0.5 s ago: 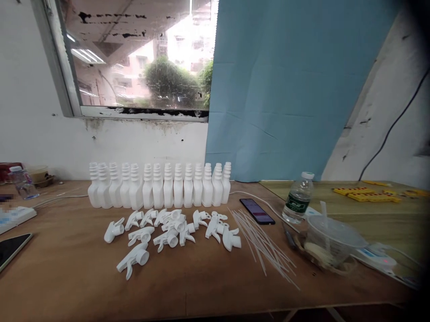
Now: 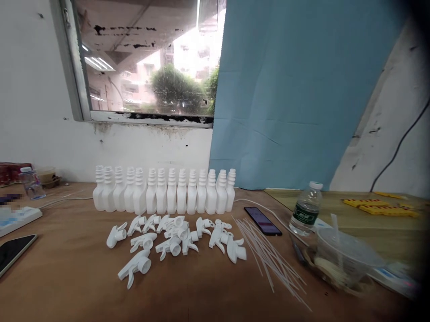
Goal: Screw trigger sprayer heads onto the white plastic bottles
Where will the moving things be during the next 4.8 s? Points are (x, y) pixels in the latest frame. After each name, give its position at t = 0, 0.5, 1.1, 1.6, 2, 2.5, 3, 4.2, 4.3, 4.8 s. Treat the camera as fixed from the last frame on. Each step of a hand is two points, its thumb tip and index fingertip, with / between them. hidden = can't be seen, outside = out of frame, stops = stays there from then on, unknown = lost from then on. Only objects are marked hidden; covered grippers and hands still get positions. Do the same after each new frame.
white trigger sprayer head: (135, 266) (143, 272) (158, 285) (188, 278) stops
small white plastic insert: hidden hidden hidden hidden hidden (230, 215) (189, 272) stops

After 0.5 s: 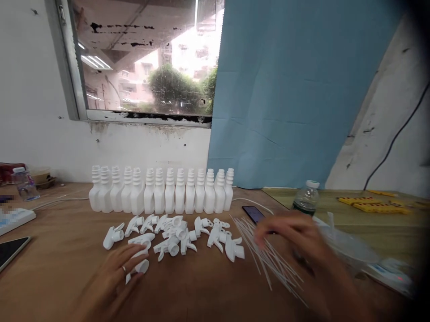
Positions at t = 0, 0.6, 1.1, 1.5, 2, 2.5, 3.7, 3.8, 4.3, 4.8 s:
white trigger sprayer head: (141, 271) (157, 283) (187, 277) stops
small white plastic insert: hidden hidden hidden hidden (228, 213) (188, 271) (191, 272) (190, 271) (190, 271) hidden

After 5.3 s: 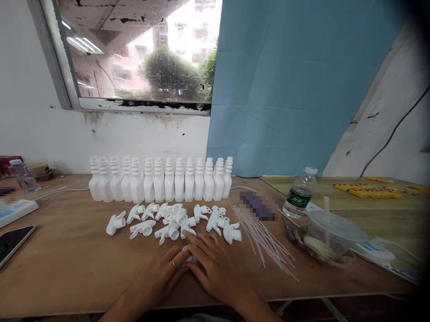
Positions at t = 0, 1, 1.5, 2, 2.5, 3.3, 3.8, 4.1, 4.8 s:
white trigger sprayer head: (188, 258) (190, 261) (189, 261) (189, 262) (187, 261) (184, 262) (181, 264) (183, 263) (200, 276)
thin translucent dip tube: hidden hidden (242, 201) (206, 204) (201, 208) (189, 212) (180, 217) (186, 216) (202, 224)
left hand: (184, 268)/(192, 256) (184, 269)/(186, 263) (187, 269)/(190, 252) (186, 270)/(190, 254) (186, 270)/(190, 252) (187, 270)/(190, 261) (187, 269)/(190, 262) (187, 271)/(190, 263) (177, 255)/(179, 249)
right hand: (191, 264)/(184, 254) (254, 231)/(253, 236) (247, 208)/(246, 206) (203, 208)/(196, 216) (201, 215)/(197, 235) (190, 219)/(189, 236) (181, 224)/(184, 241) (188, 228)/(188, 246) (218, 270)/(197, 253)

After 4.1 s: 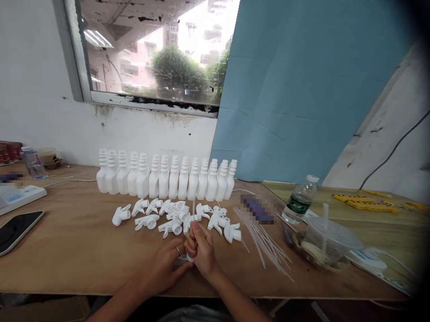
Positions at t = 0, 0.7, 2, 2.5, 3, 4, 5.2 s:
white trigger sprayer head: (187, 257) (212, 265) (280, 231) (301, 229) (289, 231) (216, 193) (204, 200)
white plastic bottle: (102, 175) (102, 175) (84, 167) (123, 227) (138, 233) (203, 247) (200, 256)
thin translucent dip tube: (193, 212) (208, 221) (238, 224) (249, 215) (231, 220) (204, 240) hidden
left hand: (190, 264)/(193, 257) (184, 247)/(185, 242) (76, 174)/(67, 172) (105, 210)/(110, 205) (121, 215)/(125, 215) (187, 264)/(193, 239) (199, 197)/(198, 191)
right hand: (195, 223)/(194, 240) (221, 264)/(203, 246) (266, 232)/(261, 224) (293, 231)/(285, 224) (278, 233)/(271, 226) (214, 202)/(205, 207) (199, 212)/(203, 201)

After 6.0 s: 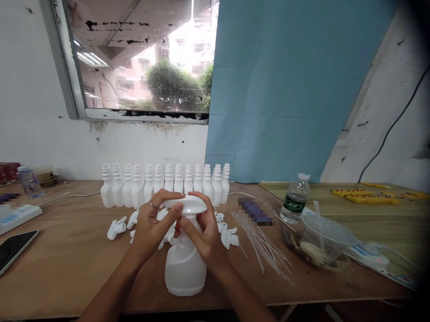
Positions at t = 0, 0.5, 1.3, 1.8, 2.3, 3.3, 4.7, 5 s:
white trigger sprayer head: (186, 206) (183, 208) (150, 217) (56, 169) (75, 163) stops
white trigger sprayer head: (117, 228) (117, 228) (117, 228) (117, 228) (117, 228) hidden (179, 265) (181, 265)
white plastic bottle: (185, 266) (183, 264) (155, 271) (72, 201) (86, 191) stops
small white plastic insert: hidden hidden hidden hidden hidden (221, 215) (181, 260) (180, 259)
left hand: (179, 207)/(182, 200) (167, 221)/(162, 194) unknown
right hand: (184, 219)/(189, 200) (176, 224)/(179, 208) (157, 255)/(150, 220) (222, 232)/(219, 228) (225, 240)/(223, 243) (224, 220)/(226, 224) (193, 270)/(179, 261) (186, 273)/(179, 267)

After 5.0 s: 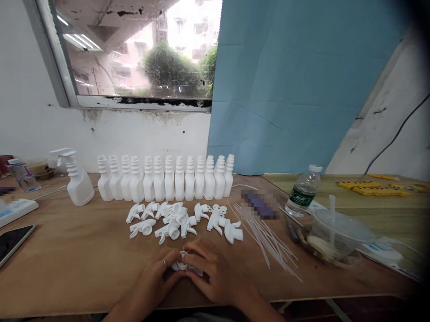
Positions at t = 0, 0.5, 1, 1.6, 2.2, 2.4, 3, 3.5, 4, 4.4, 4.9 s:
white trigger sprayer head: (184, 263) (188, 264) (188, 264) (187, 263) (186, 262) (185, 261) (181, 262) (189, 258) (224, 238) (233, 229) (261, 218)
white plastic bottle: (104, 183) (104, 183) (104, 183) (104, 183) (104, 183) (104, 183) (104, 183) (104, 183) (104, 183) (87, 186) (114, 223)
thin translucent dip tube: hidden hidden hidden (199, 222) (193, 219) (191, 222) (172, 225) (131, 220) (157, 226) (176, 230) (199, 202)
left hand: (185, 270)/(186, 265) (179, 269)/(182, 266) (180, 270)/(188, 259) (184, 270)/(186, 263) (183, 272)/(187, 260) (183, 272)/(186, 262) (185, 271)/(188, 261) (176, 263)/(175, 254) (105, 181)/(96, 181) (86, 189)/(79, 187) (99, 229)/(102, 216)
right hand: (189, 271)/(181, 264) (197, 254)/(189, 238) (251, 228)/(252, 232) (201, 225)/(199, 219) (183, 244)/(186, 249) (184, 248)/(185, 253) (180, 251)/(186, 261) (192, 264)/(199, 257) (221, 242)/(231, 240) (239, 232)/(238, 220) (266, 223)/(267, 207)

